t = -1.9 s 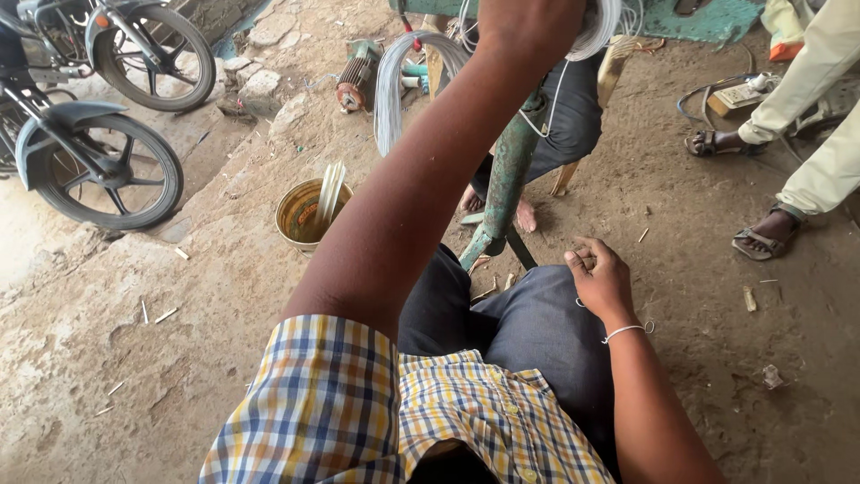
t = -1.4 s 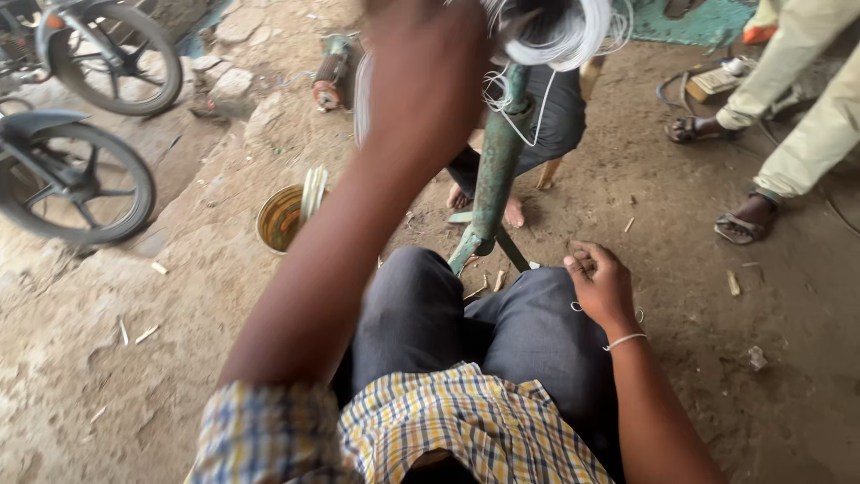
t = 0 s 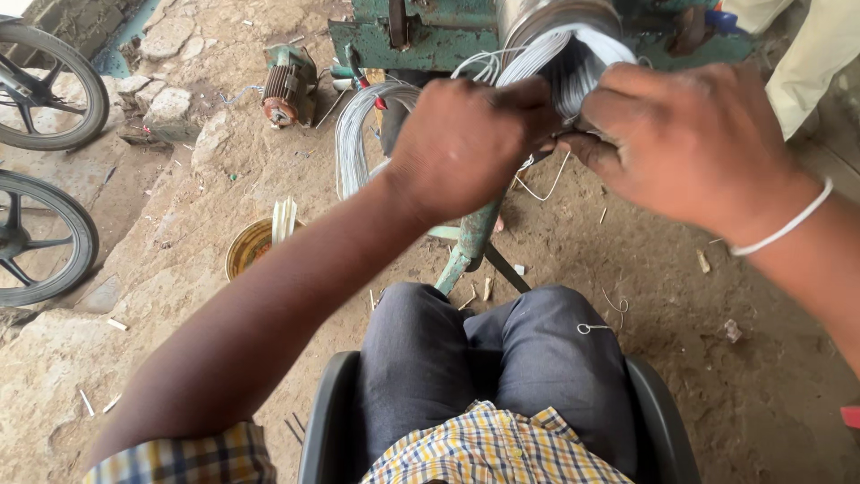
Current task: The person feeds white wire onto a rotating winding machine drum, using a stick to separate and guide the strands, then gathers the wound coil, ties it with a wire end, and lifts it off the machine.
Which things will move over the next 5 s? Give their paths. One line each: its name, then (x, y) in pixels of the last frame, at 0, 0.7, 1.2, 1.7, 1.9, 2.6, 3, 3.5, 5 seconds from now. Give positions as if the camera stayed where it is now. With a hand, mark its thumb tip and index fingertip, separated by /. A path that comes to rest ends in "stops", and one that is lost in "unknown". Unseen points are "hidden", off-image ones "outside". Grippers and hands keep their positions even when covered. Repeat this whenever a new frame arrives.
left hand: (546, 134)/(548, 125) (535, 146)/(521, 137) (528, 101)/(531, 32) (493, 110)/(486, 66) (492, 171)/(476, 135) (515, 162)/(519, 157) (511, 156)/(511, 156) (519, 145)/(524, 140) (474, 159)/(465, 130)
right hand: (582, 156)/(611, 125) (590, 134)/(594, 127) (780, 186)/(774, 169) (654, 197)/(667, 191) (561, 177)/(583, 134) (512, 147)/(525, 106) (502, 157)/(546, 100) (511, 146)/(554, 97) (573, 165)/(584, 139)

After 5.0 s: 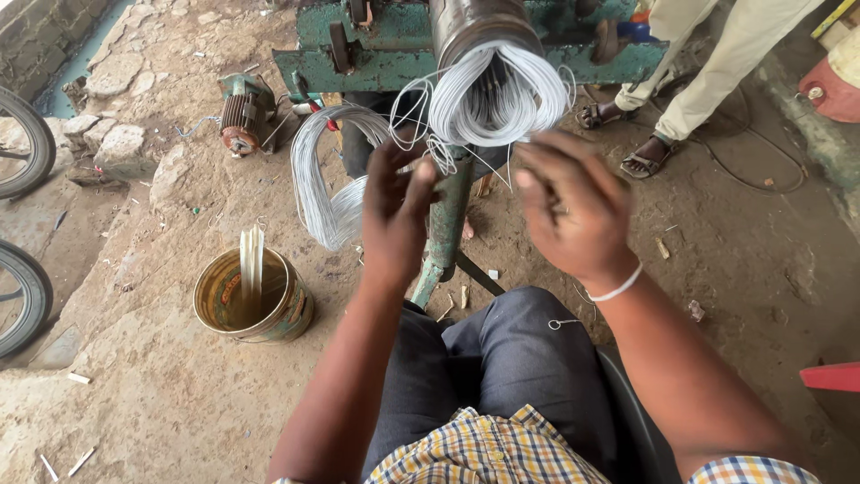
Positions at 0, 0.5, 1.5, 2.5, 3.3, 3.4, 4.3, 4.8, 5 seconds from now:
white wire coil with a tie: (336, 175) (336, 175) (346, 163) (515, 265) (540, 301) (550, 309) (580, 381) stops
white wire coil: hidden hidden hidden (351, 157) (349, 176) (353, 172) (346, 286) (385, 306) (385, 299)
left hand: (429, 170)/(418, 143) (468, 147)/(488, 129) (326, 126)/(321, 118) (510, 298)/(507, 274) (531, 349)/(533, 328) (521, 352)/(519, 320) (290, 254)/(295, 254) (357, 274)/(348, 262) (325, 279)/(323, 286)
right hand: (520, 168)/(526, 144) (495, 125)/(577, 52) (514, 296)/(516, 279) (444, 238)/(445, 200) (380, 140)/(372, 136) (375, 131)/(369, 136) (370, 243)/(382, 248) (373, 258)/(393, 250) (399, 238)/(402, 237)

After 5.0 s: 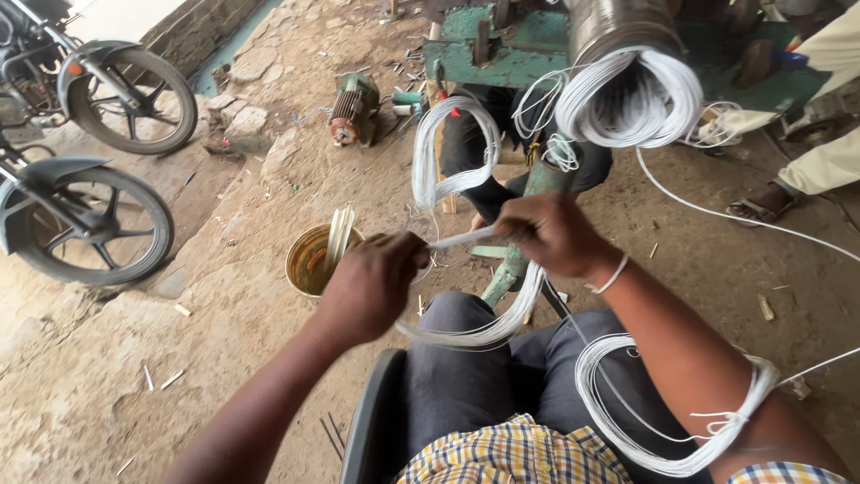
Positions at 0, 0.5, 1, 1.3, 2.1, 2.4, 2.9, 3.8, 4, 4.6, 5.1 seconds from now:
white wire coil with a tie: (672, 403) (668, 407) (650, 390) (623, 351) (642, 395) (655, 400) (653, 429) (641, 422) (652, 437) (681, 466) (667, 409)
white wire coil: (468, 289) (466, 259) (469, 230) (462, 161) (470, 171) stops
left hand: (422, 257)/(416, 264) (464, 237)/(455, 239) (445, 188)/(447, 178) (449, 99)/(449, 90) (511, 242)/(518, 222) (629, 402)/(684, 416) (728, 461)/outside (706, 360)/(754, 333) (698, 370)/(763, 365) outside/(735, 415) (616, 433)/(633, 310)
right hand: (496, 232)/(497, 233) (479, 245)/(472, 254) (494, 180)/(492, 198) (494, 104)/(490, 111) (488, 155)/(496, 146) (439, 233)/(446, 225) (553, 379)/(537, 365) (773, 351)/(726, 329) (773, 387)/(729, 347) (727, 370)/(735, 315) outside/(724, 405)

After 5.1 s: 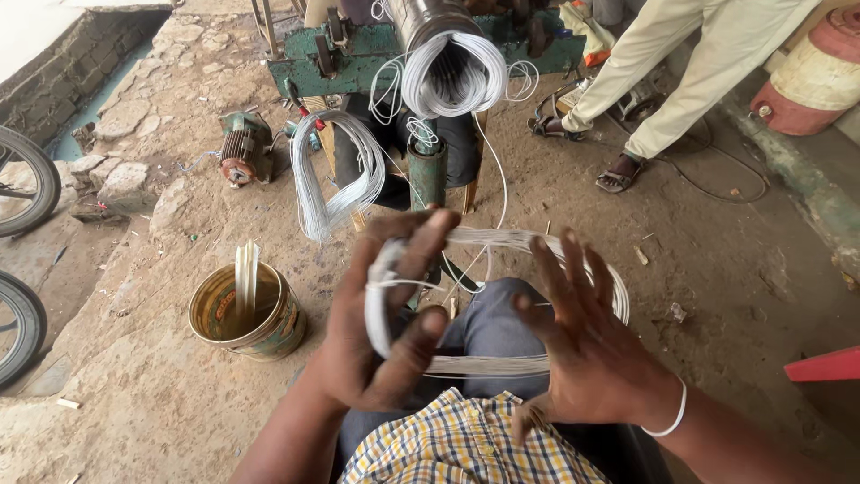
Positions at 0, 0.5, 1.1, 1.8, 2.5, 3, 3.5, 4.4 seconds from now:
white wire coil with a tie: (494, 301) (411, 300) (441, 308) (487, 348) (403, 314) (404, 277) (458, 263) (504, 314)
left hand: (446, 320)/(438, 220) (274, 316)/(307, 176) (341, 241)/(387, 212) (406, 310)/(483, 287) (191, 230)/(280, 188) (306, 185)/(339, 172) (426, 192)/(432, 188) (470, 267)/(469, 257)
right hand: (502, 421)/(529, 284) (527, 371)/(541, 288) (530, 403)/(540, 345) (486, 312)/(476, 318) (508, 398)/(509, 341) (490, 349)/(500, 340) (525, 298)/(554, 234) (591, 248)/(572, 255)

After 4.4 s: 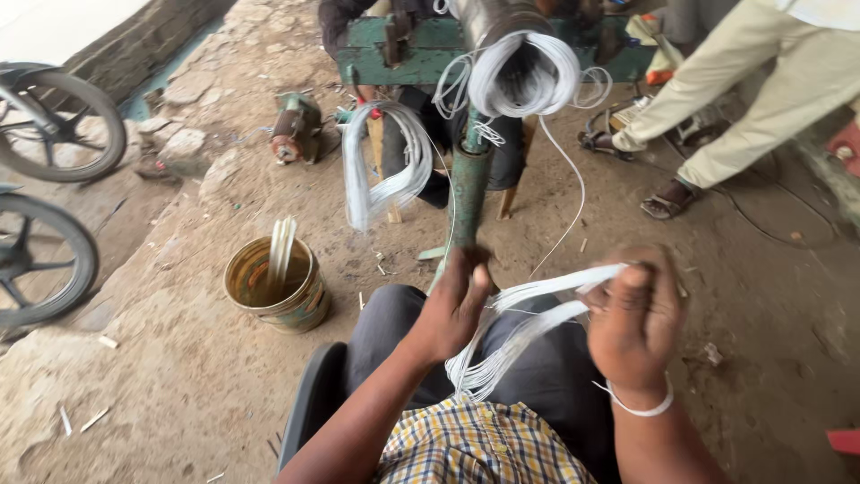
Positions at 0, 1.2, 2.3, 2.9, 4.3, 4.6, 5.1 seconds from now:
white wire coil with a tie: (524, 323) (626, 287) (532, 301) (496, 304) (585, 303) (591, 269) (556, 306)
left hand: (496, 271)/(497, 261) (546, 350)/(532, 339) (517, 370)/(496, 311) (587, 303)/(574, 301) (591, 298)/(584, 301) (583, 278)/(582, 276) (567, 256)/(569, 272)
right hand: (626, 269)/(604, 274) (721, 241)/(714, 257) (688, 231)/(662, 245) (659, 221)/(637, 249) (625, 283)/(612, 264) (619, 277)/(607, 250) (600, 264)/(571, 268)

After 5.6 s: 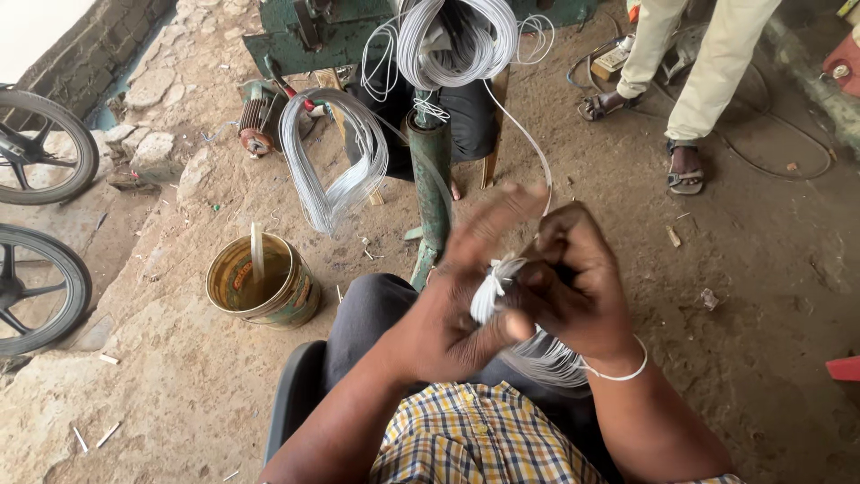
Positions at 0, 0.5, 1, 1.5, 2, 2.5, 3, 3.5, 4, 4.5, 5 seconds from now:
white wire coil with a tie: (527, 325) (412, 294) (519, 258) (495, 274) (499, 291) (499, 291) (494, 307) (506, 294) (502, 287) (520, 315) (488, 281)
left hand: (523, 334)/(545, 257) (334, 297)/(389, 205) (538, 301)/(523, 246) (520, 263)/(513, 230) (497, 274)/(499, 271) (501, 258)/(509, 245) (496, 271)/(506, 268) (497, 260)/(516, 258) (482, 261)/(491, 244) (490, 283)/(509, 293) (441, 245)/(470, 242)
right hand: (521, 281)/(528, 251) (520, 267)/(526, 283) (553, 287)/(549, 207) (551, 227)/(537, 222) (558, 247)/(550, 229) (563, 238)/(558, 228) (562, 244)/(547, 237) (583, 248)/(558, 252) (556, 242)/(534, 253) (556, 260)/(527, 261) (520, 233)/(507, 253)

